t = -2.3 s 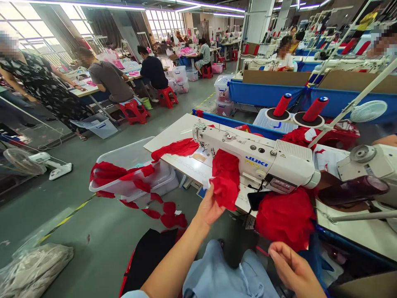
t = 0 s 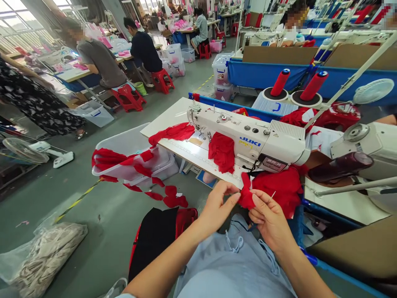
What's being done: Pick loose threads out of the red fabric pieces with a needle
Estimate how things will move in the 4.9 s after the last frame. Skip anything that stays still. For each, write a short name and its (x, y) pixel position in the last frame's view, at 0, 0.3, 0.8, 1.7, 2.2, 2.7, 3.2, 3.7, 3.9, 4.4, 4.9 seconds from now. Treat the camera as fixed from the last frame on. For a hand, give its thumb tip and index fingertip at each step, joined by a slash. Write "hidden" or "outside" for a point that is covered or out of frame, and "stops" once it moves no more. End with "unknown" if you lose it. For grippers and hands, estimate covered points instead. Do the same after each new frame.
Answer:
red fabric piece: (247, 195) (246, 201) (239, 209) (235, 218) (237, 222) (237, 219) (237, 223) (239, 224) (242, 218) (246, 200) (253, 197)
left hand: (237, 190)/(237, 190) (242, 194)/(241, 197) (245, 196)/(238, 198) (243, 204)/(242, 205) (248, 201)/(242, 207) (248, 201)/(242, 207) (252, 201)/(242, 207) (250, 201)/(241, 204) (248, 199)/(242, 201) (235, 196)/(234, 191) (244, 197)/(238, 198)
right hand: (253, 196)/(249, 193) (254, 196)/(252, 194) (253, 202)/(252, 200) (268, 213)/(247, 199) (262, 214)/(246, 200) (261, 213)/(246, 198) (262, 214)/(246, 199) (264, 205)/(256, 194) (266, 198)/(256, 204) (253, 202)/(254, 206) (263, 200)/(264, 205)

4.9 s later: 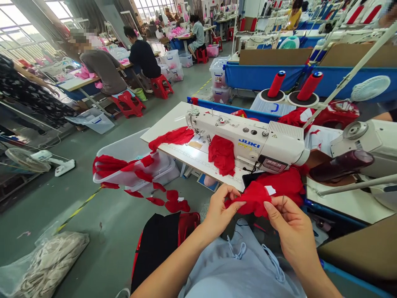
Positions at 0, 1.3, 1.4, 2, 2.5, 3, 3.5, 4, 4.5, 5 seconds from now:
red fabric piece: (254, 199) (250, 207) (251, 208) (249, 209) (248, 209) (245, 213) (244, 212) (245, 220) (245, 208) (244, 216)
left hand: (244, 199)/(239, 200) (255, 203)/(246, 199) (255, 201)/(247, 200) (259, 202)/(250, 199) (253, 199)/(253, 200) (251, 202)/(254, 203) (250, 204)/(255, 205) (254, 203)/(253, 206) (250, 203)/(255, 204) (253, 203)/(252, 206)
right hand: (263, 202)/(265, 207) (267, 200)/(269, 205) (268, 200)/(270, 204) (264, 206)/(267, 206) (277, 218)/(263, 202) (276, 217)/(256, 200) (274, 218)/(255, 200) (267, 216)/(258, 201) (271, 218)/(255, 199) (263, 212)/(257, 202)

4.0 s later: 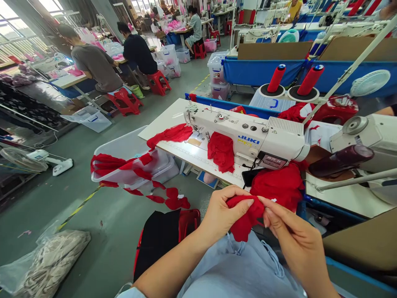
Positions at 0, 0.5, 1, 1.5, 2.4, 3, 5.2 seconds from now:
red fabric piece: (246, 217) (245, 204) (244, 213) (241, 208) (241, 213) (240, 217) (255, 225)
left hand: (254, 200)/(253, 203) (250, 200)/(255, 201) (253, 200)/(252, 203) (247, 197)/(249, 199) (250, 200)/(250, 201) (252, 198)/(248, 202) (249, 223)/(241, 219)
right hand: (268, 213)/(259, 197) (272, 214)/(256, 196) (263, 209)/(257, 199) (267, 211)/(254, 194) (260, 210)/(250, 197) (260, 208)/(253, 199) unknown

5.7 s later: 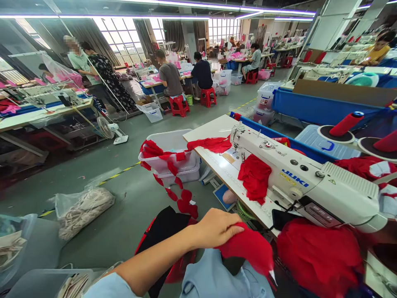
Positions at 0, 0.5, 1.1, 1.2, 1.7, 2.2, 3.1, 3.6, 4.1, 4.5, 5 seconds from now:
red fabric piece: (249, 248) (243, 222) (274, 235) (277, 243) (274, 234) (273, 241) (287, 249) (261, 235) (266, 240) (267, 240) (267, 232)
thin metal needle: hidden hidden hidden hidden hidden hidden hidden hidden hidden (305, 240) (286, 231)
left hand: (243, 228)/(241, 232) (246, 207)/(247, 213) (271, 240)/(263, 215) (283, 257)/(278, 233) (277, 228)/(281, 241) (276, 229)/(275, 243) (286, 241)/(287, 242) (274, 222)/(271, 218) (266, 219)/(281, 233) (275, 226)/(272, 230) (277, 229)/(272, 235)

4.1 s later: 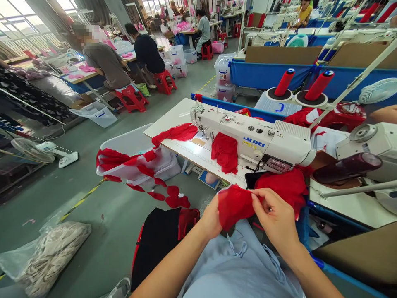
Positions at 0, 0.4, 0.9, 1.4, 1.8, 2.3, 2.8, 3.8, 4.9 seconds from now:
red fabric piece: (235, 205) (236, 205) (236, 198) (235, 198) (232, 198) (232, 197) (231, 202) (231, 192) (240, 205)
thin metal needle: hidden (263, 192) (249, 191) (244, 192) (246, 192) hidden hidden hidden hidden
left hand: (231, 188)/(247, 194) (239, 191)/(240, 195) (241, 193)/(241, 199) (241, 194)/(244, 199) (237, 192)/(240, 195) (234, 191)/(237, 192) (236, 195)/(233, 193) (219, 179)/(219, 178) (235, 192)/(237, 193)
right hand: (253, 195)/(248, 196) (262, 189)/(257, 191) (253, 191)/(253, 192) (248, 197)/(248, 196) (250, 196)/(249, 196) (248, 197)/(247, 196) (249, 200)/(244, 200) (249, 198)/(247, 190) (252, 194)/(249, 200)

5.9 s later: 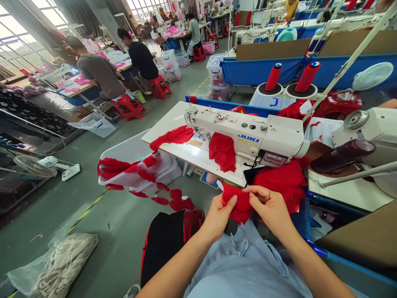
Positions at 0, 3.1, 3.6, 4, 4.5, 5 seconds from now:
red fabric piece: (238, 203) (286, 182) (271, 176) stops
red fabric piece: (222, 151) (222, 151) (222, 151) (218, 149) (211, 150) (217, 166)
left hand: (241, 196)/(244, 200) (310, 178)/(311, 172) (220, 138)/(221, 135) (205, 139)/(209, 143) (210, 146)/(214, 153) (209, 151)/(216, 161)

